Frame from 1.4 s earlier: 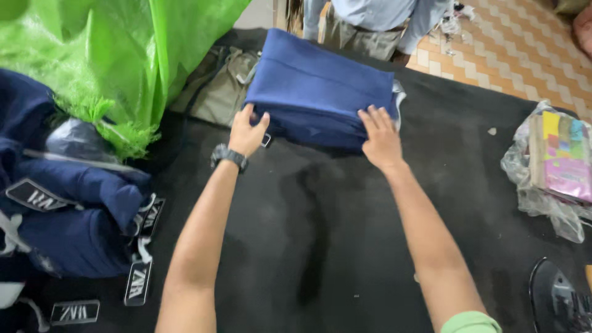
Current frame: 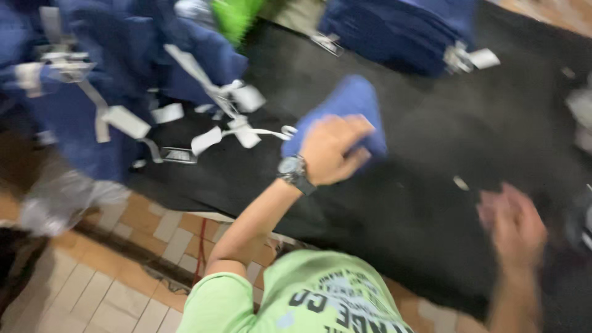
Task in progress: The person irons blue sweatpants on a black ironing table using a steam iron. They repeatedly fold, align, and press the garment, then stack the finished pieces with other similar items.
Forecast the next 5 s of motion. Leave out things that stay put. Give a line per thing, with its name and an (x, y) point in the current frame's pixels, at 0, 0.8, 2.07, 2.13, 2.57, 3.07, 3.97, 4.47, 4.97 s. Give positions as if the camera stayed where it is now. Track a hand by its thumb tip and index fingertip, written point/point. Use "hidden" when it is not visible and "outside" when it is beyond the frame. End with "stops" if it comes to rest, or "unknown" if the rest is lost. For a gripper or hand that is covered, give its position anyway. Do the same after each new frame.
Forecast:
blue sweatpants with white drawstring: (347, 116) (389, 153) (456, 183) (446, 186) (509, 167) (391, 145) (375, 166) (371, 164) (363, 163)
left hand: (351, 152)/(357, 130) (361, 145)/(349, 126) (411, 151)/(419, 141) (417, 164)/(421, 144) (444, 139)/(454, 109) (302, 39)/(307, 28) (333, 186)/(334, 178) (310, 168)/(306, 163) (312, 168)/(310, 160)
right hand: (504, 195)/(507, 186) (400, 197)/(411, 171) (501, 171)/(521, 155) (499, 159)/(512, 148) (542, 187)/(580, 180) (519, 244)/(520, 231) (480, 213)/(495, 218) (493, 198)/(510, 197) (469, 200)/(483, 202)

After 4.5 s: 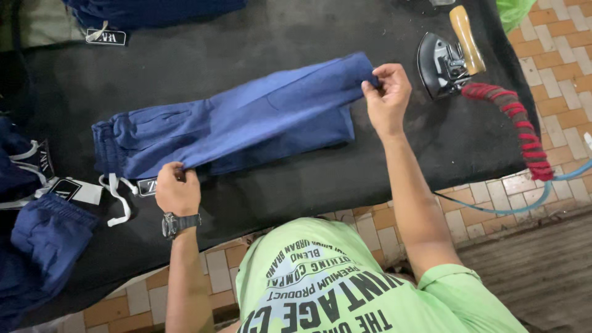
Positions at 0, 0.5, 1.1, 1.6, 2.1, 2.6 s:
blue sweatpants with white drawstring: (239, 125) (229, 130) (265, 119) (273, 126) (266, 121) (263, 122)
steam iron with wooden handle: (447, 63) (447, 63) (447, 63) (447, 63) (447, 63) (427, 78)
left hand: (188, 167)/(180, 164) (189, 165)/(181, 160) (276, 97)/(271, 87) (287, 84)/(287, 76) (272, 92)/(256, 86) (172, 121)/(157, 118)
right hand: (358, 85)/(369, 75) (340, 102)/(349, 96) (354, 55)/(360, 48) (351, 58)/(353, 56) (408, 35)/(425, 22) (430, 66)/(439, 53)

